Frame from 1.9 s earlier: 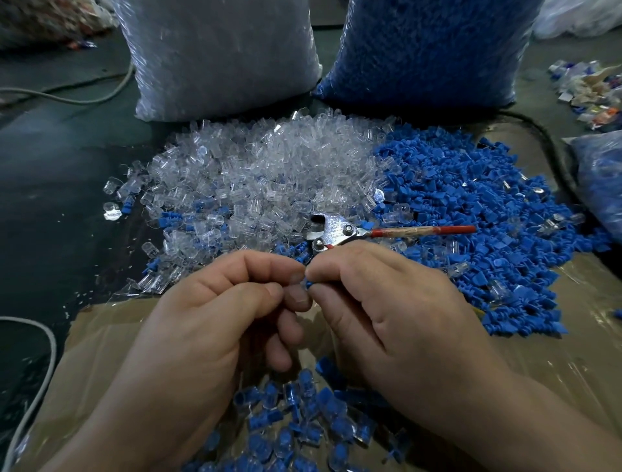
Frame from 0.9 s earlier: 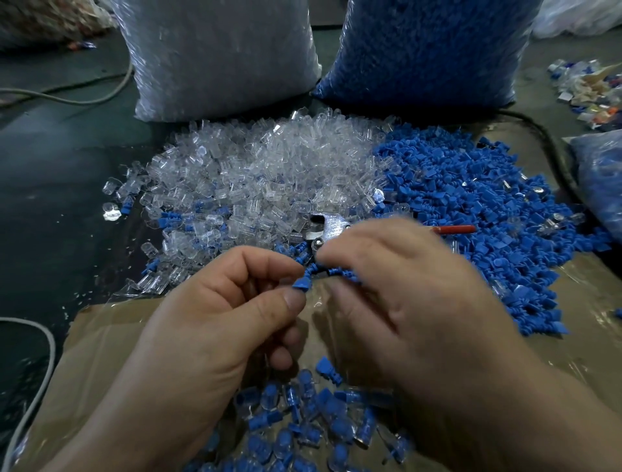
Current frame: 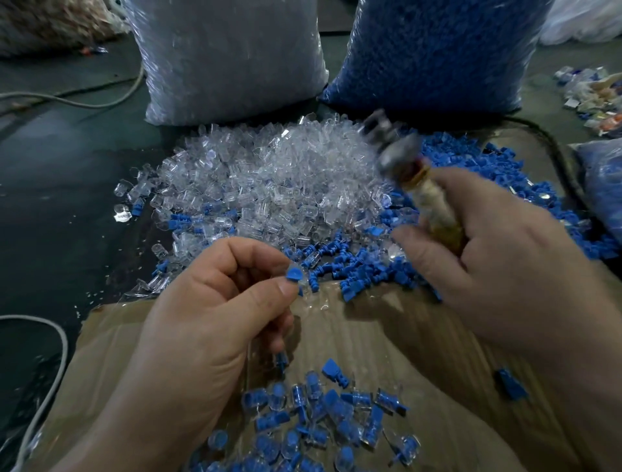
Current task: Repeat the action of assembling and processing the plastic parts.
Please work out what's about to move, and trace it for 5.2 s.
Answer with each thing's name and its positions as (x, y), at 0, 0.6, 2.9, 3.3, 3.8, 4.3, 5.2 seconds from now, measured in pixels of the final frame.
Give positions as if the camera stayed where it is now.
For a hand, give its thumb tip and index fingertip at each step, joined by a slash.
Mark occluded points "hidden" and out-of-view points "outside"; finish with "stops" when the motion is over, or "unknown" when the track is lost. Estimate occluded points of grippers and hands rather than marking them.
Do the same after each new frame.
pliers with red and yellow handles: (420, 187) (354, 273) (369, 243) stops
blue and clear plastic part: (294, 273) (279, 267) (307, 295) (323, 305) (313, 301) (326, 364) (326, 364)
left hand: (295, 299)/(287, 274) (290, 291)/(277, 264) unknown
right hand: (391, 227)/(408, 214) (363, 309)/(345, 251) (308, 299)/(332, 320) (333, 309)/(347, 344) (317, 306)/(336, 320) (334, 318)/(362, 335) (320, 303)/(313, 287)

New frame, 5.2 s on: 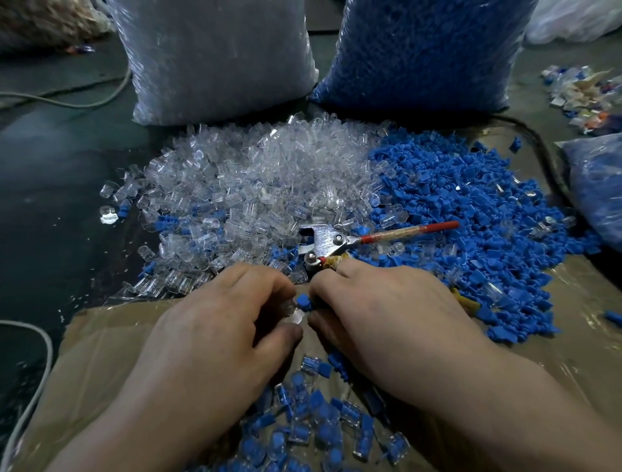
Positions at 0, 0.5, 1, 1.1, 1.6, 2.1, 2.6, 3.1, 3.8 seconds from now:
small blue plastic part: (303, 303) (311, 302) (310, 287) (306, 295) (306, 282) (306, 289) (291, 280) (277, 272) (267, 263)
small clear plastic cap: (294, 315) (293, 299) (293, 282) (295, 280) (294, 278) (301, 284) hidden hidden hidden
left hand: (308, 329)/(302, 286) (280, 291)/(262, 280) (290, 297)/(301, 271) (288, 298)/(300, 272) (279, 292)/(293, 276) (295, 304)/(310, 279) (295, 298)/(299, 266) (301, 290)/(273, 275) (264, 290)/(266, 265)
right hand: (310, 304)/(302, 287) (306, 307)/(315, 304) (314, 295)/(302, 281) (302, 304)/(297, 289) (312, 291)/(310, 273) (313, 295)/(298, 273) (296, 311)/(273, 273) (358, 285)/(354, 212) (364, 274)/(367, 227)

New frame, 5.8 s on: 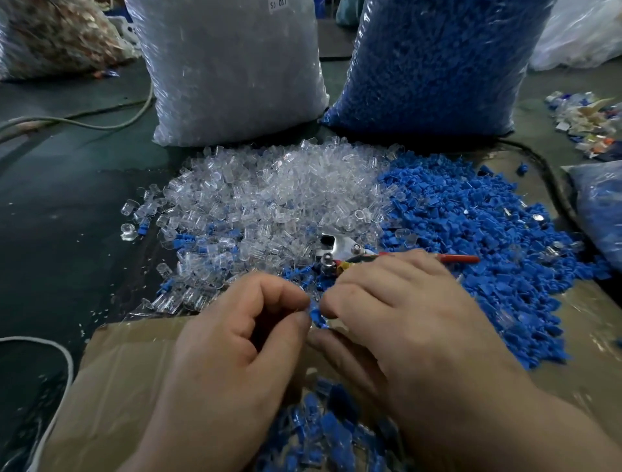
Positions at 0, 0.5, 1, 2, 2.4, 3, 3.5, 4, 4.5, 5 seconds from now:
small blue plastic part: (310, 309) (311, 324) (304, 315) hidden hidden hidden hidden hidden hidden hidden
small blue plastic part: hidden hidden hidden hidden hidden (319, 304) (317, 305) (316, 305) (312, 307) (301, 300)
small clear plastic cap: hidden hidden hidden (271, 309) (288, 316) (309, 308) (310, 297) (313, 311) (312, 300) hidden
right hand: (313, 319)/(326, 306) (314, 308)/(330, 329) (334, 306)/(344, 317) (303, 344)/(304, 337) (316, 319)/(321, 328) (322, 297)/(313, 302) (318, 302)/(313, 304) (318, 307)/(308, 306) (318, 304)/(310, 306) (344, 311)/(358, 225)

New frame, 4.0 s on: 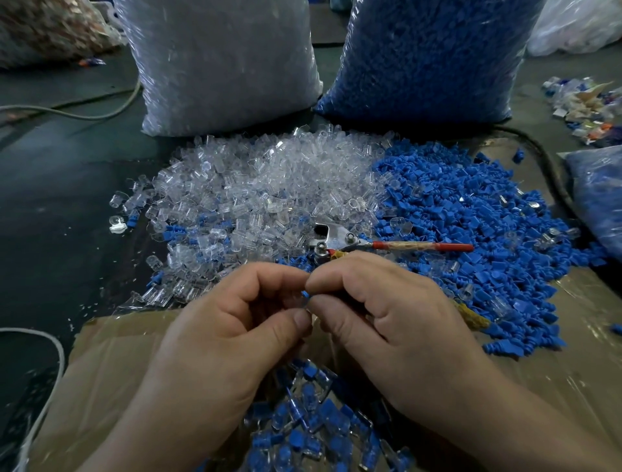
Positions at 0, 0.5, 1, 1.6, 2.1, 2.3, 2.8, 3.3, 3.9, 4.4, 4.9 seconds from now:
pliers with red and yellow handles: (363, 245) (363, 245) (363, 245) (376, 248) (342, 275) (342, 280) (347, 284) (349, 285) (343, 282) stops
small blue plastic part: (305, 294) (302, 296) (290, 289) (290, 287) (262, 267) (267, 261) (267, 260) (263, 270) (258, 268) (258, 265) (263, 268)
small clear plastic cap: (302, 300) (302, 289) hidden hidden hidden hidden hidden hidden (259, 258) (259, 254) (265, 257)
left hand: (321, 328)/(318, 285) (307, 324)/(306, 282) (288, 317)/(283, 285) (288, 310)/(286, 284) (278, 288)/(261, 266) (264, 300)/(261, 265) (262, 292)/(259, 267) (260, 293)/(255, 267) (262, 289)/(252, 268) (249, 288)/(251, 268) (247, 295)/(257, 269)
right hand: (307, 295)/(298, 295) (308, 293)/(299, 296) (336, 300)/(350, 213) (379, 264)/(381, 230) (366, 312)/(343, 250) (361, 317)/(339, 250) (351, 326)/(337, 273) (351, 323)/(340, 275) (344, 321)/(340, 274) (345, 321)/(338, 259) (347, 324)/(338, 261)

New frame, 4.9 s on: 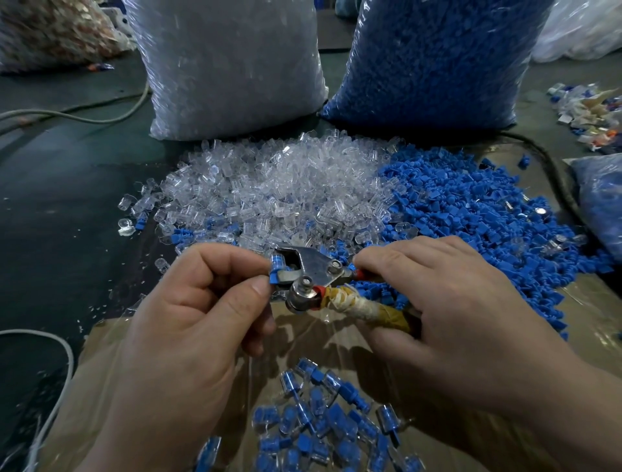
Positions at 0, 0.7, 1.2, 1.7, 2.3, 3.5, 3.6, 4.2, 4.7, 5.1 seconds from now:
pliers with red and yellow handles: (355, 289) (353, 289) (353, 287) (354, 290) (360, 271) (378, 256) stops
small blue plastic part: (275, 272) (276, 271) (277, 268) (277, 268) (304, 299) (320, 323) (332, 326) (312, 344) stops
small clear plastic cap: (277, 261) (278, 261) (279, 258) (279, 259) (302, 292) hidden hidden hidden hidden hidden
left hand: (260, 298)/(269, 272) (273, 286)/(269, 270) (260, 289)/(267, 264) (258, 292)/(268, 267) (290, 308)/(298, 282) unknown
right hand: (357, 327)/(346, 265) (353, 326)/(345, 263) (354, 325)/(350, 271) (366, 330)/(360, 283) (353, 303)/(370, 252) (313, 330)/(344, 361) (336, 330)/(357, 377) (317, 315)/(319, 270) (308, 321)/(312, 305) (310, 310)/(320, 311)

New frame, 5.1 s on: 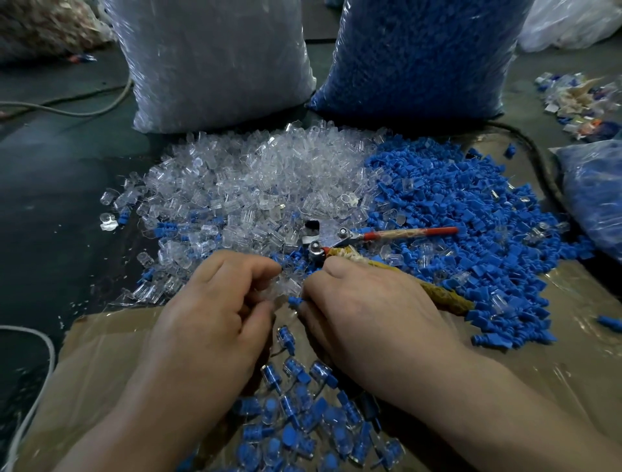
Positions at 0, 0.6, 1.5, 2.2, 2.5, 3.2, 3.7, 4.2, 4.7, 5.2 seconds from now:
pliers with red and yellow handles: (360, 245) (360, 245) (360, 245) (360, 245) (360, 245) (359, 250) (348, 224) (329, 269) (331, 273) (348, 253)
small blue plastic part: (294, 302) (295, 306) (300, 305) (298, 293) (294, 298) (265, 276) (259, 266) (247, 260) (248, 263) (278, 292)
left hand: (277, 307)/(284, 278) (274, 292)/(279, 280) (293, 317)/(297, 280) (287, 301)/(292, 287) (298, 319)/(298, 281) (280, 293)/(262, 273) (259, 291)/(257, 260) (246, 283)/(248, 258) (257, 278)/(243, 257) (275, 302)/(280, 276)
right hand: (293, 301)/(302, 302) (296, 306)/(306, 317) (302, 310)/(320, 319) (296, 299)/(299, 302) (298, 300)/(291, 288) (362, 285)/(368, 217) (356, 266)/(361, 222) (348, 309)/(332, 254) (350, 312)/(334, 260) (350, 280)/(366, 233)

